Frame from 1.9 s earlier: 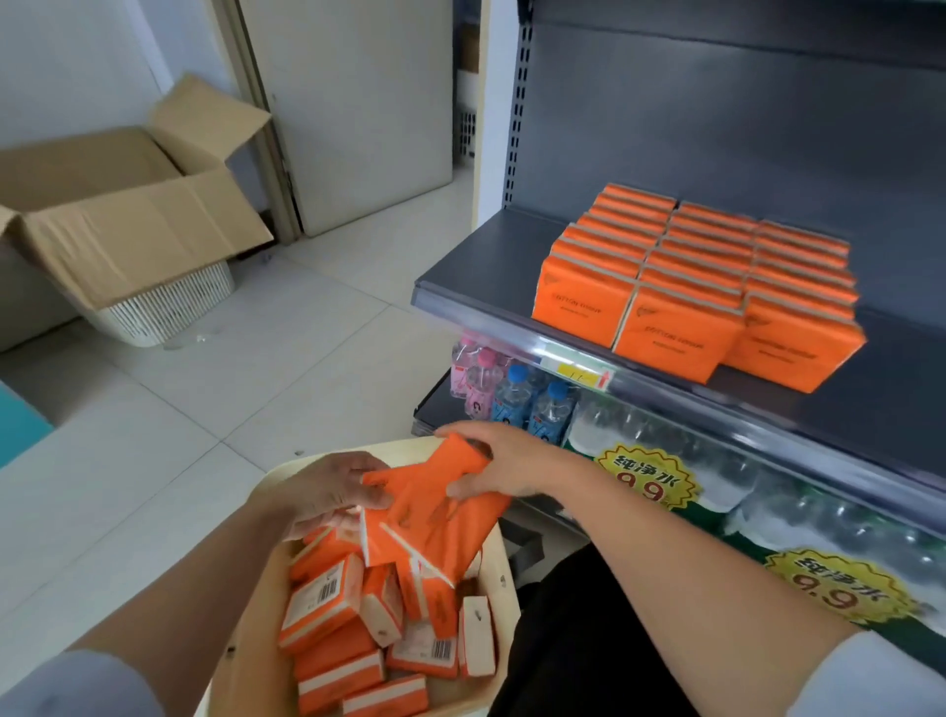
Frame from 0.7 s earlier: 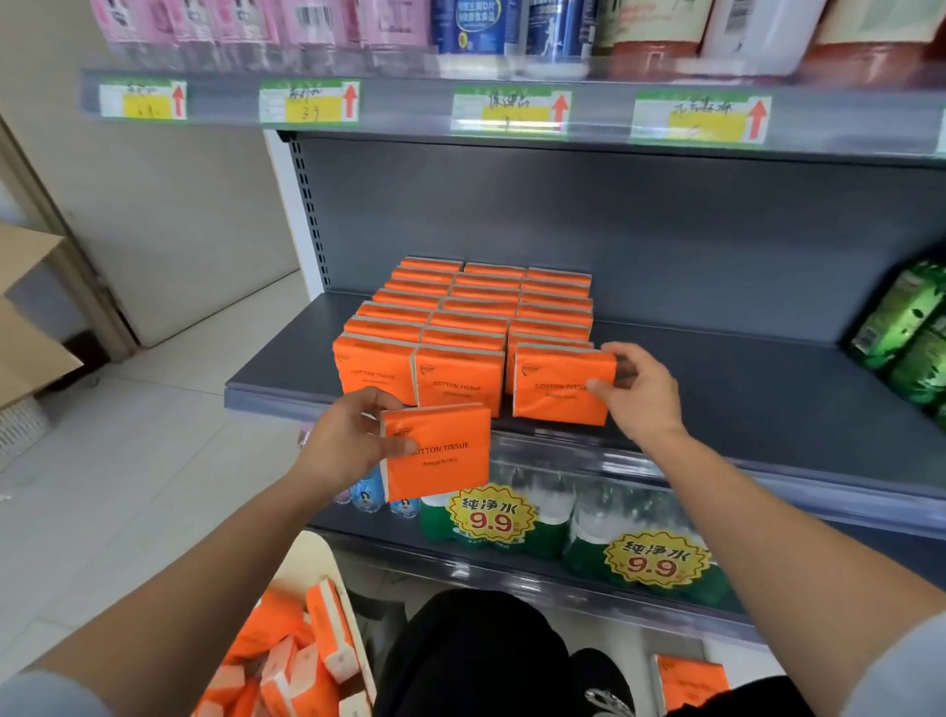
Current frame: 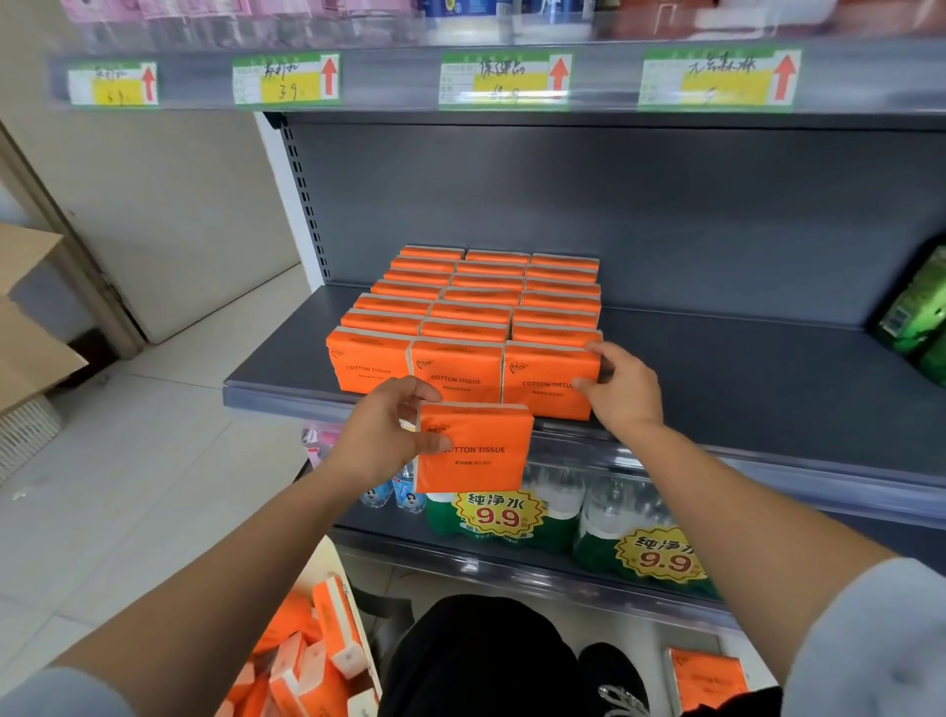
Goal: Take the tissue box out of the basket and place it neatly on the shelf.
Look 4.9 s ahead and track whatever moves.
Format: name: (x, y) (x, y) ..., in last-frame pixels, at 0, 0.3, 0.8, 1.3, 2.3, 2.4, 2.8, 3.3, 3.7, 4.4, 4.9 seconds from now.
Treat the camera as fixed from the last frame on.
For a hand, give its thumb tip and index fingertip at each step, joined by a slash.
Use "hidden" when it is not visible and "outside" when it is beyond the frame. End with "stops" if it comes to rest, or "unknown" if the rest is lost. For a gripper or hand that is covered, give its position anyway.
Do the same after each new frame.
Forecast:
orange tissue pack: (473, 448) (511, 433) (626, 391) (707, 378) (707, 334) (705, 330) (709, 309) (699, 299) (688, 293) stops
left hand: (450, 443)/(439, 402) (487, 432)/(479, 388) (611, 387)/(604, 341) (632, 389)/(624, 344) (700, 362)/(687, 314) (703, 359)/(688, 316) (712, 337)/(704, 305) (706, 337)/(688, 289) (695, 333)/(675, 283) (683, 336)/(663, 276) (676, 349)/(663, 314)
right hand: (576, 379)/(586, 343) (585, 381)/(601, 335) (666, 394)/(673, 360) (749, 379)/(762, 353) (738, 333)/(757, 309) (736, 328)/(753, 307) (751, 312)/(743, 298) (740, 316)/(740, 282) (725, 319)/(726, 283) (715, 321)/(711, 290) (708, 345)/(713, 318)

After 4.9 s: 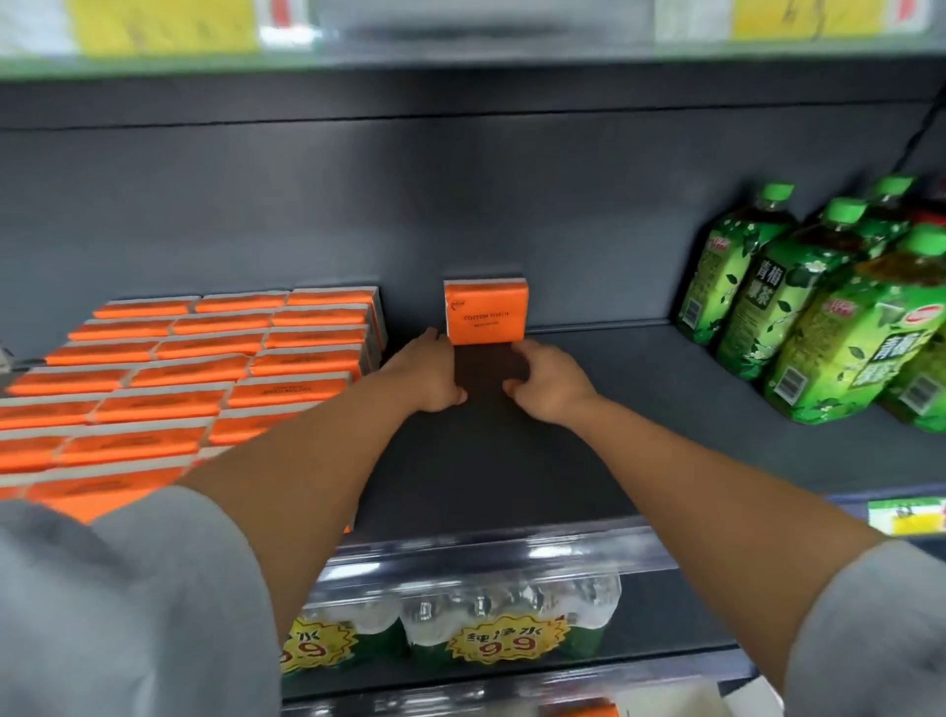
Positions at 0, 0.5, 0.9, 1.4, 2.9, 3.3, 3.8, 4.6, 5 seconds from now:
orange tissue pack: hidden hidden hidden outside outside outside outside outside (322, 464)
left hand: (470, 393)/(455, 348) (261, 436)/(265, 376) outside outside outside outside outside outside (139, 677)/(229, 525)
right hand: (504, 382)/(510, 345) (412, 457)/(424, 386) outside outside outside outside outside (193, 510)/(206, 423) (420, 416)/(439, 343)

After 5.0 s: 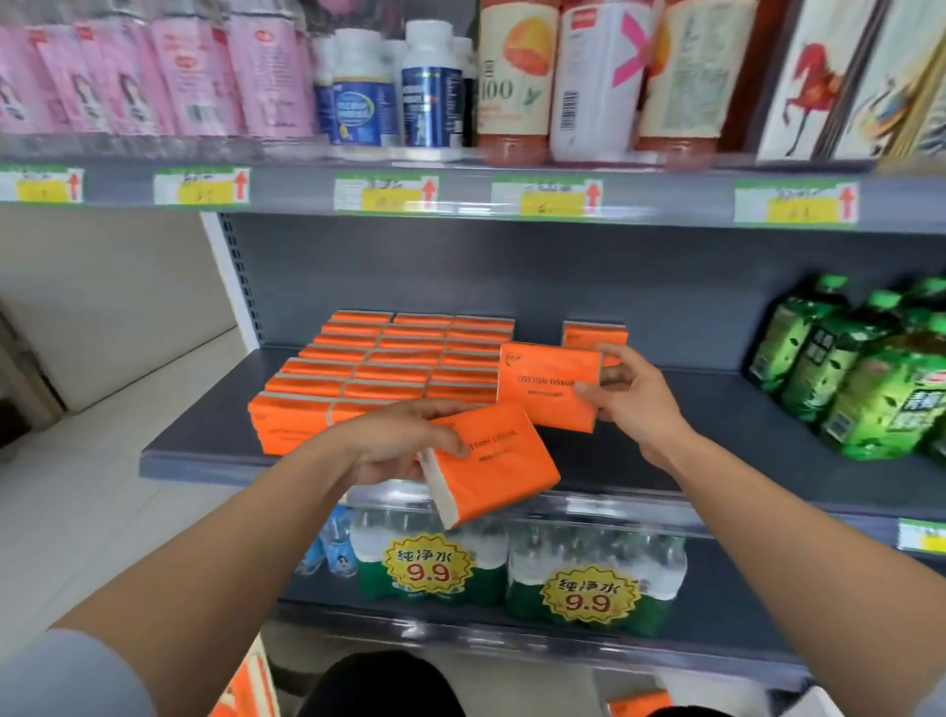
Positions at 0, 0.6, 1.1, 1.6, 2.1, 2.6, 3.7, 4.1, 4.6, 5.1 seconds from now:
orange tissue pack: (548, 387) (607, 373) (605, 359) (598, 352) (596, 342) stops
orange tissue pack: (489, 463) (587, 413) (604, 397) (600, 393) (595, 388) (599, 377) stops
left hand: (473, 460)/(490, 417) (568, 416)/(571, 380) (585, 398)/(592, 364) (583, 391)/(590, 358) (579, 386)/(583, 354) (575, 370)/(579, 346) (572, 377)/(574, 343) (495, 404)/(502, 378) (216, 568)/(225, 529) outside
right hand: (575, 388)/(588, 348) (632, 380)/(647, 352) (626, 372)/(635, 349) (623, 363)/(627, 336) (623, 363)/(640, 339) (628, 378)/(627, 368) (635, 405)/(638, 390) (586, 439)/(589, 410) (353, 556)/(352, 520) (169, 710)/(172, 668)

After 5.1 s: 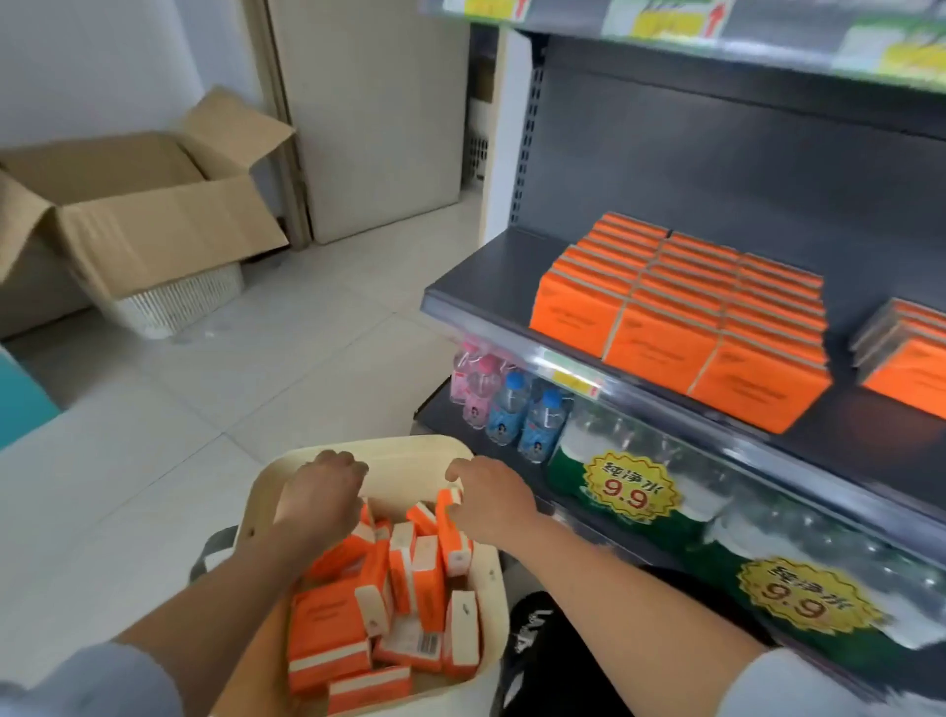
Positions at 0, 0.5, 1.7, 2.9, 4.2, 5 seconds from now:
orange tissue pack: (429, 582) (420, 573) (399, 489) (510, 378) (910, 396) outside
orange tissue pack: (374, 599) (372, 570) (336, 518) (449, 412) (845, 418) outside
left hand: (360, 489)/(363, 467) (358, 564)/(367, 545) (334, 465)/(348, 502) (446, 397)/(449, 379) (790, 419)/(806, 353) (926, 427)/outside
right hand: (448, 499)/(446, 469) (430, 547)/(414, 532) (413, 459)/(416, 456) (499, 402)/(508, 389) outside outside

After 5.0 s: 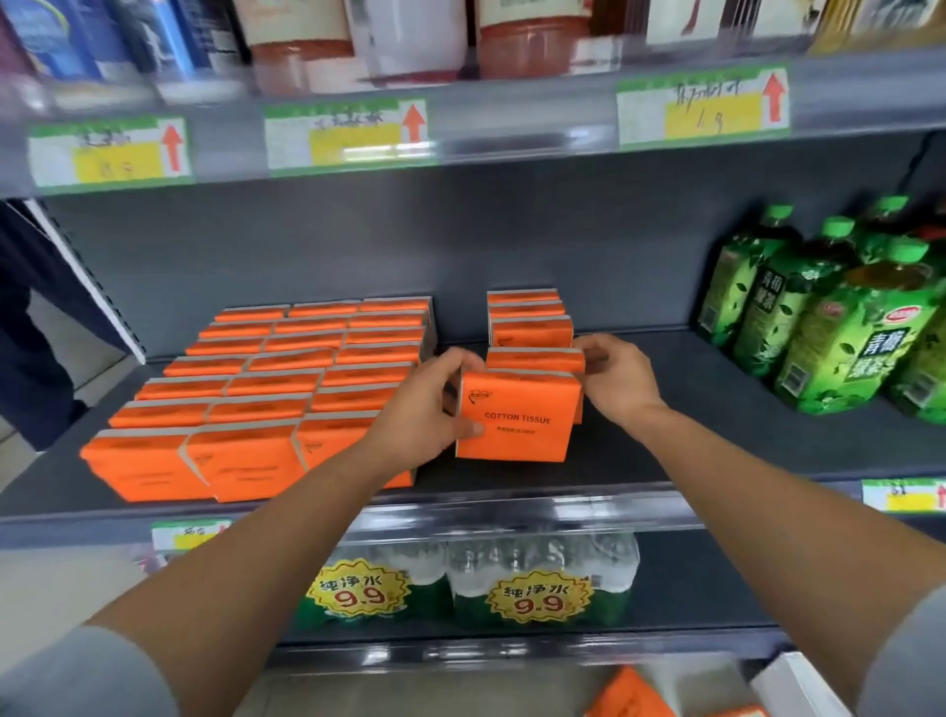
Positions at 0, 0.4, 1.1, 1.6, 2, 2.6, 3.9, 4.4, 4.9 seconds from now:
orange tissue pack: (537, 365) (535, 352) (535, 353) (534, 342) stops
orange tissue pack: (516, 415) (529, 401) (529, 413) (544, 381) stops
left hand: (481, 433)/(484, 377) (497, 415)/(499, 367) (496, 423)/(501, 377) (515, 393)/(516, 348) (506, 393)/(510, 346) (497, 393)/(501, 341) outside outside outside
right hand: (566, 369)/(564, 354) (558, 358)/(561, 342) (565, 357)/(572, 324) (635, 419)/(639, 398) (633, 428)/(636, 407) (623, 437)/(627, 415) outside outside outside

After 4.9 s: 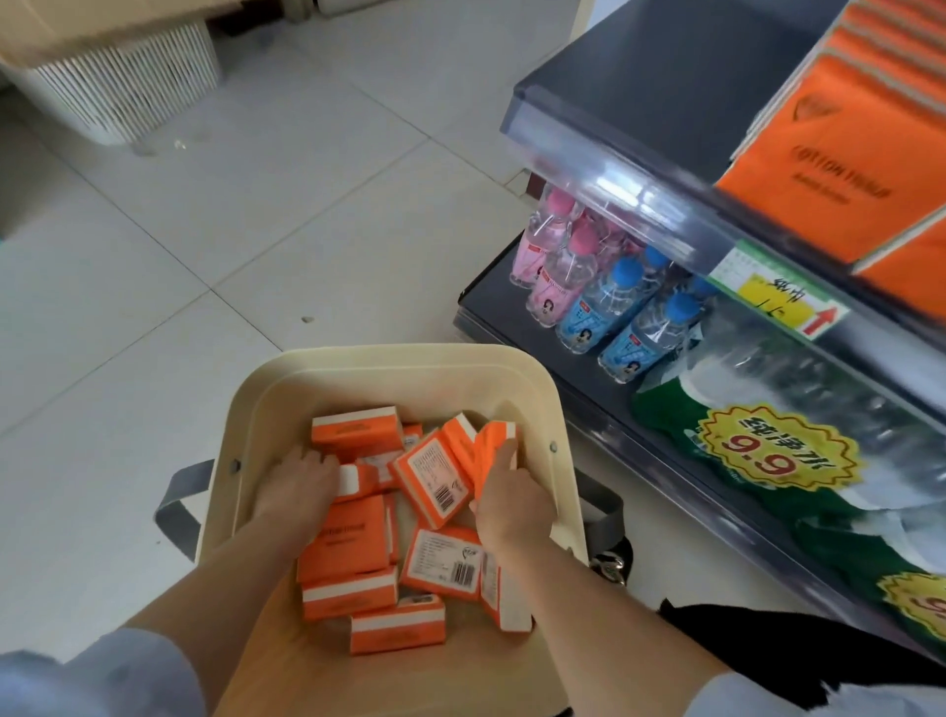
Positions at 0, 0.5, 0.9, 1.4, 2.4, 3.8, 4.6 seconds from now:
orange tissue pack: (349, 480) (400, 434) (446, 439) (603, 387) outside outside outside
orange tissue pack: (494, 452) (460, 431) (500, 384) (695, 368) outside outside outside
left hand: (321, 483)/(330, 466) (353, 390)/(367, 396) (451, 461)/(416, 352) (614, 336)/(581, 351) outside outside outside
right hand: (485, 483)/(519, 428) (468, 426)/(464, 396) (519, 365)/(506, 348) (800, 343)/(813, 309) outside outside outside

